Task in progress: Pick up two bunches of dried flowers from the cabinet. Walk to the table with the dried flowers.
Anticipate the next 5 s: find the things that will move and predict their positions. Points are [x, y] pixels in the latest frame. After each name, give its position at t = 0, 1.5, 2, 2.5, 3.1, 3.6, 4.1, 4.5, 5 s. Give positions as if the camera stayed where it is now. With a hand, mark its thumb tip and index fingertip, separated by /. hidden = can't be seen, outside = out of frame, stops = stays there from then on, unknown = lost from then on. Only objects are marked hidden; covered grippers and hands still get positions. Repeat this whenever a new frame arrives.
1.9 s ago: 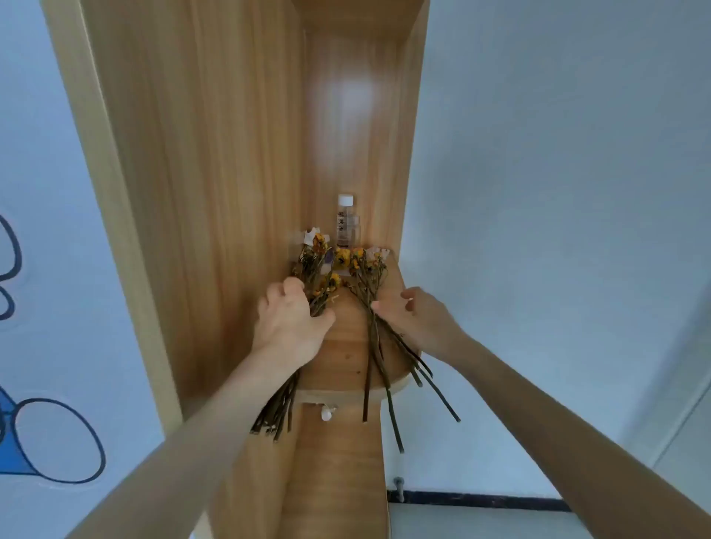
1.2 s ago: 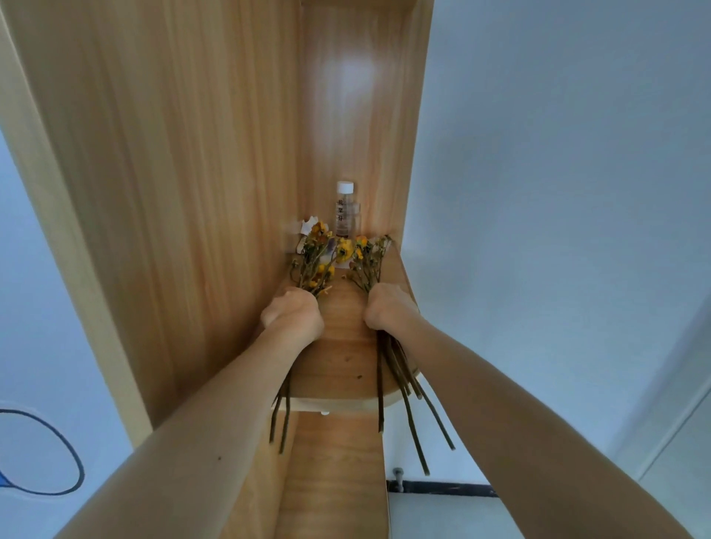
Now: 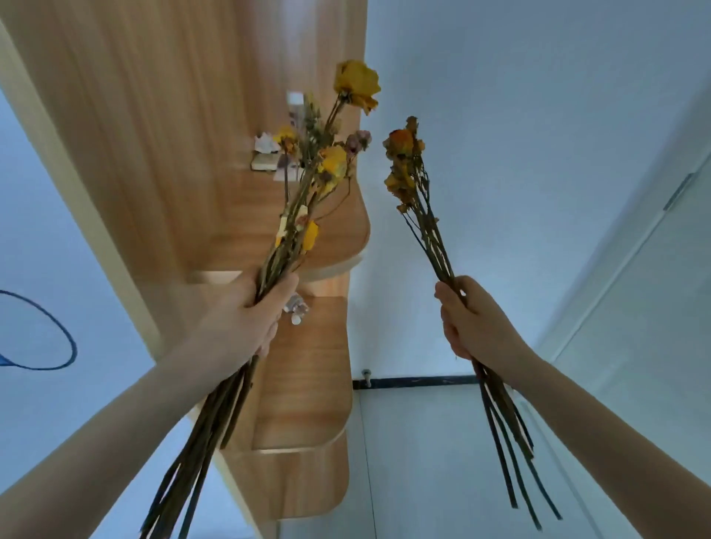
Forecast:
large bunch of dried yellow flowers: [270, 283] outside outside outside outside hidden hidden hidden hidden
small bunch of dried orange flowers: [455, 295] outside outside outside hidden hidden hidden hidden hidden
left hand: [294, 270]/[280, 300] outside outside outside outside unknown
right hand: [435, 284]/[433, 297] outside outside outside unknown

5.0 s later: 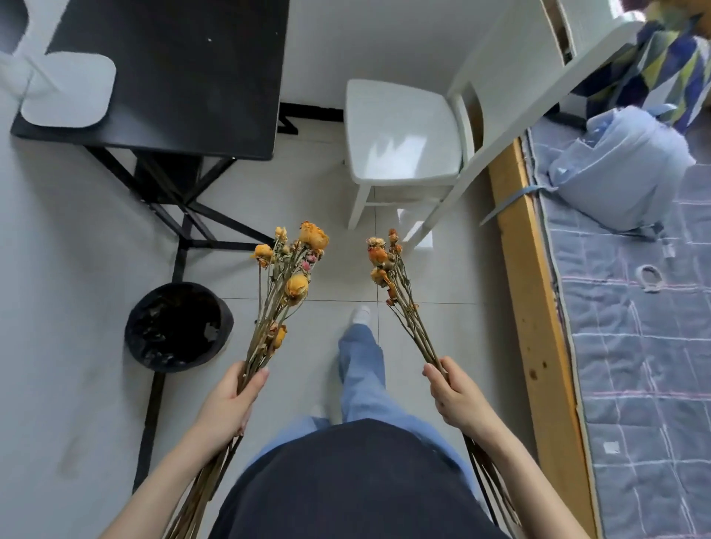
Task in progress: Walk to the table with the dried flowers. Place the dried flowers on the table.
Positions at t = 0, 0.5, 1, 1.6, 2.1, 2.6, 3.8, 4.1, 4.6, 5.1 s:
large bunch of dried yellow flowers: [258, 350] [280, 196] [246, 100] [206, 73] outside outside outside outside outside outside
small bunch of dried orange flowers: [425, 347] [417, 181] [377, 87] [304, 6] outside outside outside outside outside outside
left hand: [267, 369]/[264, 362] [294, 197]/[292, 208] [258, 91]/[258, 101] [219, 62]/[224, 75] outside outside outside outside outside outside
right hand: [424, 364]/[432, 382] [420, 186]/[429, 202] [378, 92]/[388, 97] [307, 6]/[318, 11] outside outside outside outside outside outside

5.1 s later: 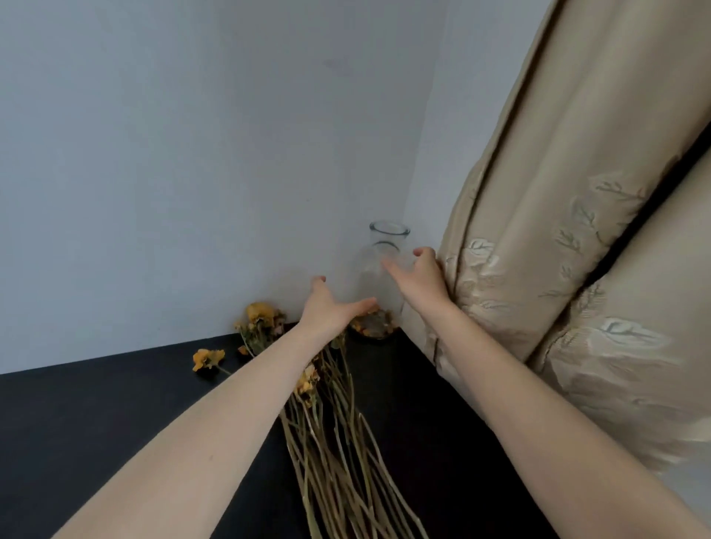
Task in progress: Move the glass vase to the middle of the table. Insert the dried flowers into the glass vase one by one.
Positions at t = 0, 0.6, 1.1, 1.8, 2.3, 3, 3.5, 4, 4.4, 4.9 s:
clear glass vase: [379, 280] [381, 278] [327, 244] outside [9, 530] outside stops
long-stemmed large dried yellow rose: hidden hidden hidden hidden hidden [292, 438] [292, 438] [299, 434] [292, 398] [277, 401]
left hand: [377, 298]/[323, 275] [403, 297]/[355, 261] [363, 266]/[293, 213] outside outside outside [287, 402]/[279, 421] [296, 408]/[287, 430] [291, 366]/[295, 375] [273, 346]/[275, 367]
right hand: [382, 255]/[412, 249] [366, 245]/[390, 235] [296, 173]/[337, 163] outside outside/[1, 398] [305, 383]/[295, 377] [318, 412]/[328, 414] [317, 421]/[323, 428] [331, 396]/[332, 409] [342, 396]/[349, 417]

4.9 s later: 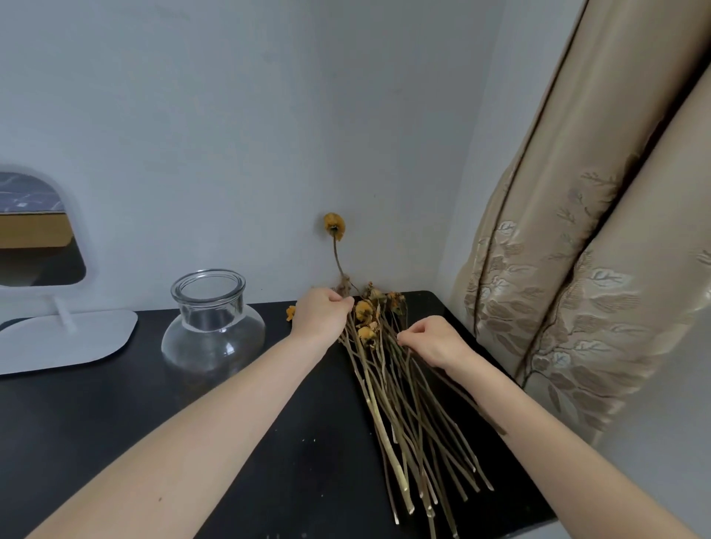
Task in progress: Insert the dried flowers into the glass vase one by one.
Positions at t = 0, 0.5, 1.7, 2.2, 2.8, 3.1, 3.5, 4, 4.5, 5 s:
long-stemmed large dried yellow rose: [352, 328] [347, 320] [344, 346] [337, 259] outside [148, 126] [186, 242] [212, 246] [209, 237] [209, 237]
forked dried twig with tiny bud: hidden hidden [375, 327] [391, 211] [264, 98] [264, 131] [272, 167] [273, 190] [261, 232] [253, 260]
left hand: [350, 292]/[351, 307] [343, 286]/[346, 298] [341, 307]/[342, 323] [339, 214]/[342, 231] outside/[78, 13] [153, 137]/[164, 149] [191, 244]/[191, 242] [215, 207]/[223, 213] [221, 330]/[228, 292] [244, 324]/[229, 287]
right hand: [396, 337]/[401, 350] [400, 329]/[406, 333] [373, 326]/[380, 338] [390, 210]/[388, 219] [265, 94]/[259, 104] [264, 127]/[260, 137] [269, 167]/[264, 176] [271, 186]/[263, 195] [249, 251]/[247, 250] [238, 254]/[245, 263]

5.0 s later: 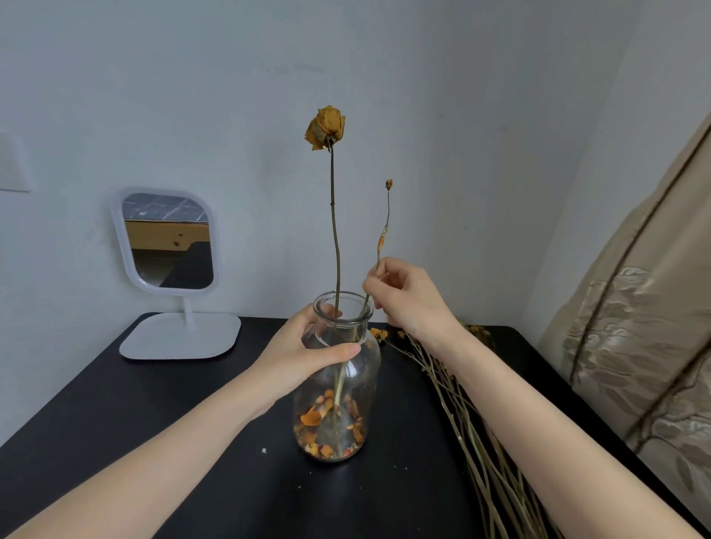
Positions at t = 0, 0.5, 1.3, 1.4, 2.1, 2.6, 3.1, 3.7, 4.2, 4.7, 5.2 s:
forked dried twig with tiny bud: [371, 287] [370, 303] [366, 308] stops
short-stemmed round dried yellow rose: hidden hidden [475, 418] [475, 418] [470, 413] [471, 386] [418, 264] [314, 182] [332, 246] [339, 309] [346, 322]
curved dried stem with small withered blooms: hidden hidden hidden hidden [480, 408] [501, 371] [486, 247] [440, 195] [440, 209] [368, 306] [357, 323]
left hand: [363, 346]/[349, 309] [373, 339]/[348, 314] [400, 448]/[401, 424] [435, 461]/[444, 449] [460, 404]/[450, 412] [474, 366]/[474, 371] [421, 234]/[423, 237] [310, 152]/[317, 155] [324, 228]/[328, 231] [332, 292]/[333, 296] [370, 358]/[359, 365]
right hand: [361, 281]/[369, 290] [361, 289]/[368, 300] [464, 352]/[461, 359] [482, 372]/[478, 378] [472, 400]/[479, 415] [499, 355]/[495, 368] [499, 213]/[489, 223] [465, 162]/[450, 168] [463, 186]/[450, 193] [368, 295]/[363, 304] [396, 322]/[399, 325]

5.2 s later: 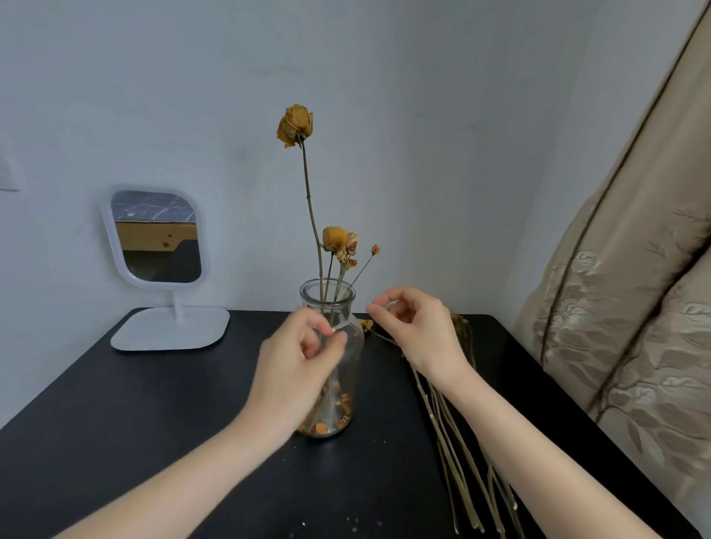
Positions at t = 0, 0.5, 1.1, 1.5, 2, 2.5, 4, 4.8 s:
dried yellow rose with thin crooked stem: hidden [453, 379] [453, 379] [430, 364] [446, 342] [471, 265] [289, 161] [299, 250]
dried yellow rose with thick stem: hidden [464, 391] [464, 391] [459, 378] [472, 369] [512, 323] [414, 191] [405, 213]
left hand: [345, 335]/[335, 341] [441, 398]/[428, 397] [418, 350]/[413, 372] [416, 357]/[408, 367] [430, 337]/[438, 343] [459, 251]/[456, 250] [282, 140]/[292, 146] [301, 236]/[299, 239]
right hand: [370, 303]/[374, 307] [484, 369]/[487, 371] [447, 369]/[456, 377] [444, 365]/[449, 376] [457, 350]/[459, 367] [493, 279]/[493, 295] [416, 151]/[409, 167] [408, 173]/[400, 187]

